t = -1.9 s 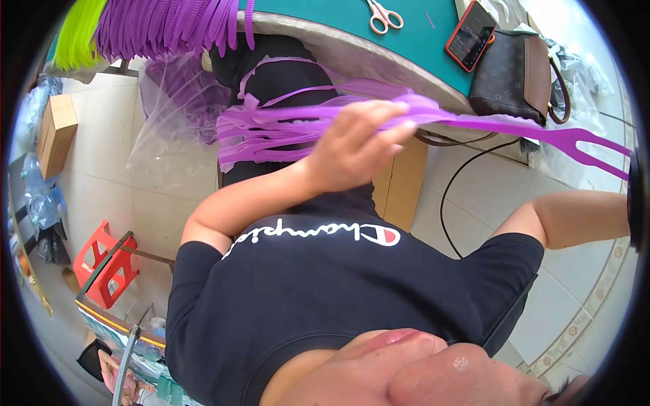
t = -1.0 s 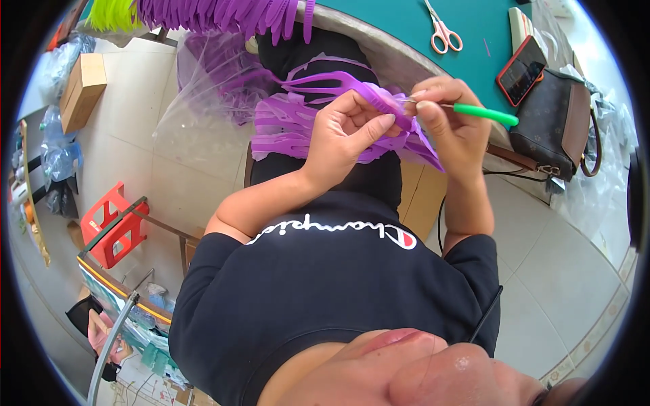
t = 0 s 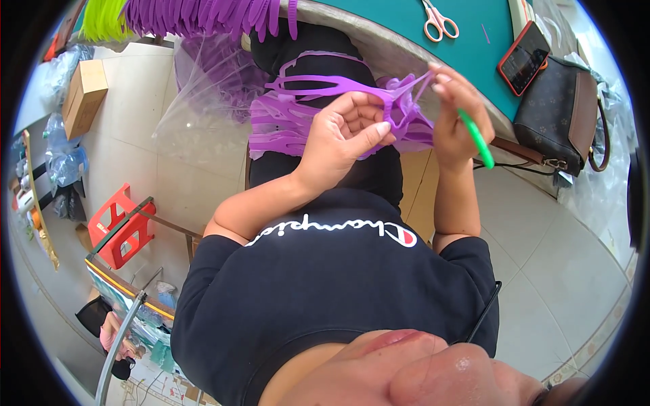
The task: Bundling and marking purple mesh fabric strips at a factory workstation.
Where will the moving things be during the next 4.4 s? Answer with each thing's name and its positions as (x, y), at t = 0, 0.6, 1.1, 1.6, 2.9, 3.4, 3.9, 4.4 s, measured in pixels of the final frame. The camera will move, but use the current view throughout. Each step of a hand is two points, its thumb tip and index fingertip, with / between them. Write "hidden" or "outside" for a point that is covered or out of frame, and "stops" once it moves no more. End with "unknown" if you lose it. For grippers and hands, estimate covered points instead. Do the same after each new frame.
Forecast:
green-handled pick tool: (473, 134) (541, 100) (342, 79) outside (569, 117) (444, 103) (335, 98) (436, 39)
bundle of purple straps with webbing: (289, 127) (356, 120) (296, 159) (296, 159) (319, 126) (311, 126) (227, 121) (261, 126)
purple slotted strap: (327, 86) (304, 138) (198, 131) (214, 57) hidden hidden hidden hidden
left hand: (385, 125)/(385, 102) (331, 185)/(342, 160) (203, 224)/(245, 218) (115, 215)/(134, 208) (250, 123)/(260, 128) (220, 117)/(237, 104) (184, 111)/(193, 86) (188, 110)/(224, 95)
right hand: (437, 83)/(439, 77) (518, 65)/(515, 62) (293, 102)/(315, 66) outside (577, 74)/(568, 82) (430, 60)/(447, 82) (288, 90)/(322, 82) (392, 4)/(421, 21)

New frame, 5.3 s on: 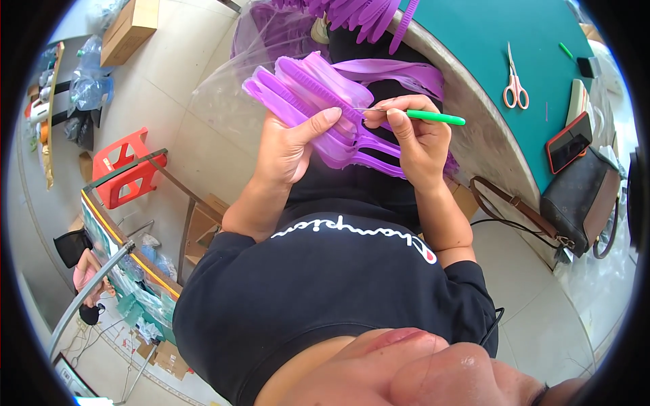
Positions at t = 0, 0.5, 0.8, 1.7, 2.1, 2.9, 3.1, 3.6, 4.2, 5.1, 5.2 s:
green-handled pick tool: (478, 131) (450, 143) (588, 113) (412, 161) (390, 145) (560, 170) hidden hidden hidden hidden hidden
bundle of purple straps with webbing: (335, 127) (345, 117) (378, 149) (342, 125) (340, 120) (372, 140) (373, 135) (351, 115) (402, 144) (396, 135) (396, 135)
purple slotted strap: hidden hidden hidden hidden hidden (434, 131) (445, 128) (455, 138) (497, 181) (512, 118) (513, 109)
left hand: (336, 108)/(324, 77) (348, 133)/(344, 102) (339, 197)/(349, 180) (341, 104)/(335, 94) (342, 107)/(332, 94) (321, 116)/(314, 91) (298, 109)/(305, 104) (440, 136)/(447, 120) (317, 84)/(317, 81) (314, 71)/(313, 52) (319, 66)/(318, 41)

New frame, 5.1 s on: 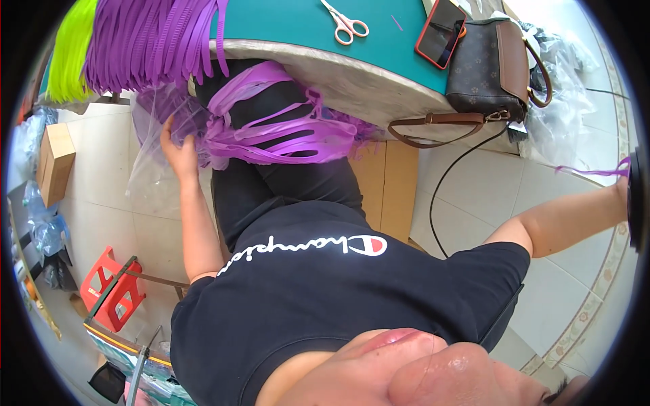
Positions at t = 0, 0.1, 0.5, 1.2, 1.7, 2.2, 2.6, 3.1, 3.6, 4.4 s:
green-handled pick tool: hidden hidden hidden outside (434, 79) (400, 87) (410, 86) (305, 145) (332, 96) (279, 114)
bundle of purple straps with webbing: (284, 134) (284, 134) (284, 134) (284, 134) (284, 134) (281, 138) (277, 140) (245, 136) (237, 147) (212, 147)
purple slotted strap: (359, 52) (352, 44) outside outside hidden hidden hidden hidden hidden hidden
left hand: (198, 124)/(190, 109) (193, 119)/(182, 100) (297, 83)/(293, 68) (155, 106)/(160, 101) (199, 150)/(212, 173) (214, 147)/(212, 157) (199, 152)/(203, 144) (158, 165)/(156, 142) (178, 157)/(191, 138) (225, 152)/(212, 131)

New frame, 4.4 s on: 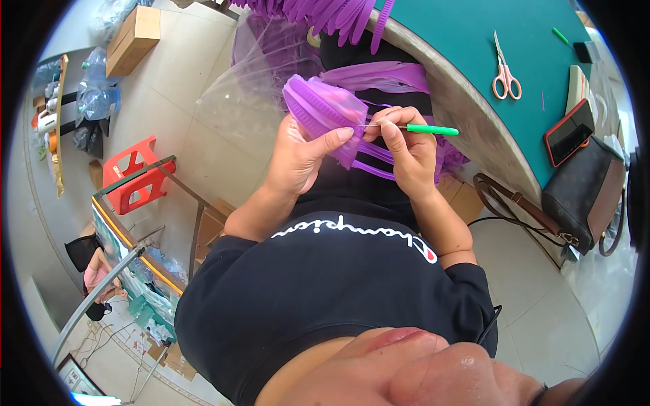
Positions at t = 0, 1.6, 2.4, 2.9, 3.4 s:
green-handled pick tool: (421, 129) (433, 175) (450, 143) (510, 156) (527, 166)
bundle of purple straps with webbing: (340, 122) (370, 120) (367, 128) (374, 141) (389, 147)
purple slotted strap: hidden hidden hidden (411, 131) (425, 129)
left hand: (348, 132)/(341, 101) (375, 98)/(375, 104) (362, 98)/(360, 96) (339, 119)/(328, 98) (377, 142)/(358, 92)
right hand: (384, 125)/(381, 124) (397, 139)/(408, 132) (400, 129)/(402, 126) (482, 139)/(489, 143) (525, 137)/(520, 144)

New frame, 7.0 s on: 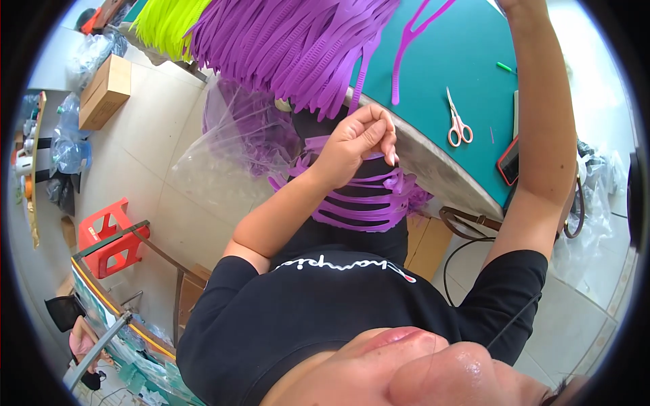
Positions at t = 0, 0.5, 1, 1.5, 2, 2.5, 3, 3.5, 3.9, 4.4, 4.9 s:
green-handled pick tool: hidden hidden hidden (438, 170) (409, 194) (399, 198) (393, 196) (420, 192) (569, 164) (426, 208) (390, 233)
bundle of purple straps with webbing: (361, 200) (361, 200) (361, 200) (350, 190) (343, 198) (327, 188) (323, 187) (344, 193) (361, 197) (352, 189) (354, 186)
purple slotted strap: (418, 20) (439, 20) (361, 15) hidden hidden hidden hidden hidden hidden hidden hidden
left hand: (382, 123)/(388, 133) (410, 84)/(397, 50) (322, 61)/(317, 48) (288, 189)/(285, 201) (282, 183)/(297, 168) (333, 197)/(320, 169) (336, 197)/(317, 169) (340, 209)/(326, 173) (330, 232)/(336, 221) (331, 188)/(331, 180) (345, 185)/(341, 178)

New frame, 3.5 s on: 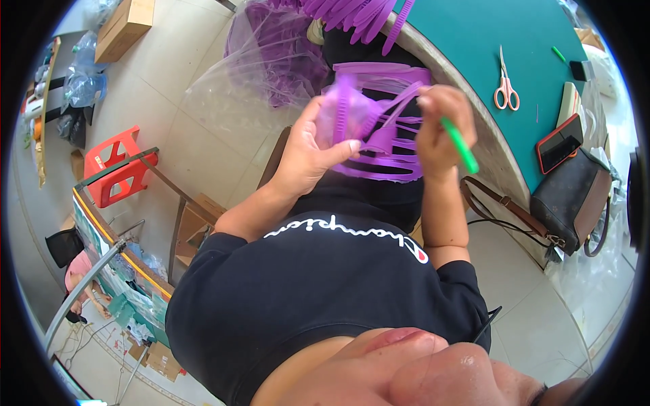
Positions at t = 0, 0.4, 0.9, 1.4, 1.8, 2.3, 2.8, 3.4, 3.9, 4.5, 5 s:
green-handled pick tool: (456, 140) (617, 169) (464, 158) (413, 179) (411, 176) (423, 147) (507, 186) (550, 208) (543, 215) hidden hidden
bundle of purple straps with webbing: (366, 127) (384, 137) (376, 123) (379, 120) (375, 114) (375, 115) (388, 125) (376, 111) (360, 94) (379, 121) (366, 121)
purple slotted strap: hidden hidden hidden hidden hidden hidden (415, 134) (441, 139) (456, 154) (469, 161) (488, 181)
left hand: (358, 141)/(349, 99) (342, 170)/(351, 159) (351, 112)/(353, 105) (369, 111)/(365, 103) (372, 116)/(369, 111) (367, 109)/(358, 100) (335, 108)/(329, 100) (295, 111)/(294, 105) (425, 136)/(421, 127) (353, 113)/(350, 110) (448, 212)/(441, 182)
right hand: (424, 94)/(426, 95) (619, 109)/(611, 102) (413, 124)/(421, 120) (381, 140)/(392, 134) (383, 138)/(391, 134) (382, 123)/(406, 126) (489, 175)/(498, 170) (552, 188)/(556, 190) (541, 197)/(549, 203) (592, 255)/(591, 251) (576, 246)/(582, 243)

